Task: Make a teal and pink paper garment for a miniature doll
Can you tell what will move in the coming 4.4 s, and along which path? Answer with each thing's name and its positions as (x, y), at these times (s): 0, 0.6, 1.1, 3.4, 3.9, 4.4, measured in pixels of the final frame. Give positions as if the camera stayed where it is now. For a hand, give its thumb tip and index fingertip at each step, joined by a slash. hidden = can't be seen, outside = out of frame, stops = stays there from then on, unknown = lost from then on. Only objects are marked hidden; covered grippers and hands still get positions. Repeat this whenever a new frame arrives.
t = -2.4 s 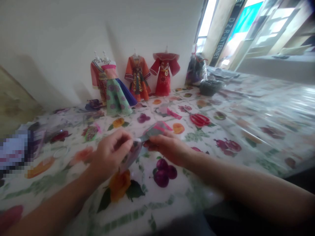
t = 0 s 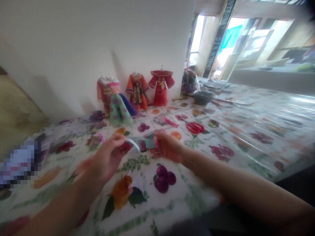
teal and pink paper garment: (150, 142) (153, 138) (153, 137) (149, 136) (137, 146) (143, 143)
white tape backing strip: (132, 142) (141, 150) hidden hidden hidden hidden
left hand: (125, 139)/(123, 140) (139, 150)/(138, 151) (140, 152)/(140, 153) (129, 137)/(130, 137) (118, 133)/(121, 135) (122, 137)/(125, 139)
right hand: (154, 132)/(156, 139) (145, 159)/(149, 156) (147, 162)/(148, 157) (182, 105)/(182, 106) (138, 158)/(145, 140) (156, 138)/(150, 136)

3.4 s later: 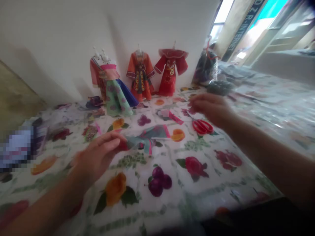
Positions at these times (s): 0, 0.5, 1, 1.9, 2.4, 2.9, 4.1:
teal and pink paper garment: (147, 138) (132, 150) (139, 147) (148, 160) (150, 157) stops
left hand: (124, 138)/(125, 139) (108, 136)/(112, 139) (111, 144)/(115, 147) (141, 163)/(141, 162) (140, 161)/(140, 163) (141, 161)/(140, 163) (138, 158)/(137, 159)
right hand: (193, 100)/(192, 101) (132, 162)/(142, 141) (156, 139)/(149, 137) (163, 172)/(156, 164) (166, 157)/(165, 160) (164, 158)/(164, 159) (163, 158)/(163, 161)

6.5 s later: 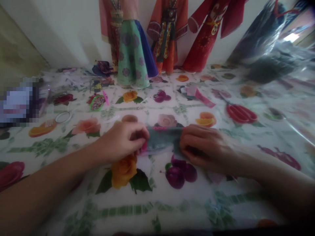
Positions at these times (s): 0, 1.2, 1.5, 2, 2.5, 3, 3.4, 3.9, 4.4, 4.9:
teal and pink paper garment: (164, 140) (164, 140) (164, 140) (161, 139) (159, 139) (150, 136) stops
left hand: (145, 142)/(147, 142) (145, 143)/(147, 144) (146, 143)/(147, 145) (143, 144)/(144, 146) (144, 144)/(145, 146) (140, 145)/(141, 148) stops
right hand: (185, 149)/(186, 154) (184, 148)/(185, 153) (187, 148)/(189, 154) (175, 157)/(169, 157) (175, 156)/(170, 157) (154, 156)/(153, 157) (148, 152)/(152, 154) (147, 153)/(150, 153) (145, 150)/(150, 151) (146, 148)/(150, 150)

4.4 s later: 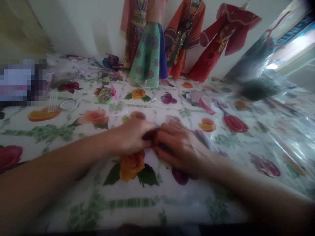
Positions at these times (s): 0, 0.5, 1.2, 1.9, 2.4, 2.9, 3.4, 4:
teal and pink paper garment: (157, 133) (158, 134) (161, 138) (162, 138) (163, 136) (165, 137) stops
left hand: (152, 142)/(149, 142) (153, 143)/(150, 143) (151, 137)/(151, 142) (149, 143)/(150, 142) (149, 139)/(151, 144) (151, 138)/(153, 142) (158, 146)/(158, 147) (156, 147)/(156, 149)
right hand: (155, 145)/(158, 148) (155, 144)/(159, 147) (156, 142)/(161, 143) (156, 143)/(162, 143) (160, 140)/(164, 141) (178, 139)/(174, 140) (179, 150)/(178, 151) (177, 149)/(172, 150)

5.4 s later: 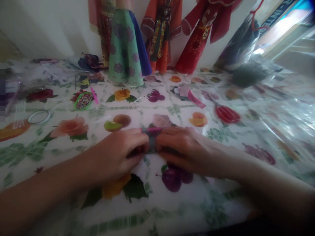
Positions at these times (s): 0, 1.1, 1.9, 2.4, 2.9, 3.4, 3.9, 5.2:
left hand: (139, 152)/(144, 156) (144, 150)/(144, 155) (146, 148)/(142, 152) (147, 148)/(143, 152) (143, 135)/(138, 138) (140, 149)/(140, 153) (137, 144)/(137, 148) (145, 145)/(142, 150)
right hand: (163, 152)/(162, 156) (161, 148)/(164, 152) (161, 147)/(160, 148) (157, 144)/(158, 141) (158, 143)/(161, 143) (160, 144)/(163, 146) (160, 142)/(160, 147) (161, 139)/(160, 145)

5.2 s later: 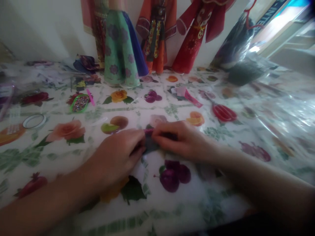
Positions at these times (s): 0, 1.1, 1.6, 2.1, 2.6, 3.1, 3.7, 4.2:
teal and pink paper garment: (150, 142) (152, 144) (152, 145) (147, 146) (147, 146) (146, 147) (145, 147) (146, 145)
left hand: (143, 147)/(140, 152) (144, 157)/(145, 161) (144, 158)/(147, 162) (135, 152)/(141, 159) (135, 152)/(143, 158) (134, 153)/(141, 160) (135, 153)/(142, 160) (132, 159)/(138, 162)
right hand: (158, 140)/(157, 146) (160, 160)/(161, 157) (159, 162)/(164, 157) (154, 159)/(153, 160) (152, 162)/(158, 168) (148, 161)/(152, 161) (150, 163)/(156, 169) (153, 157)/(152, 159)

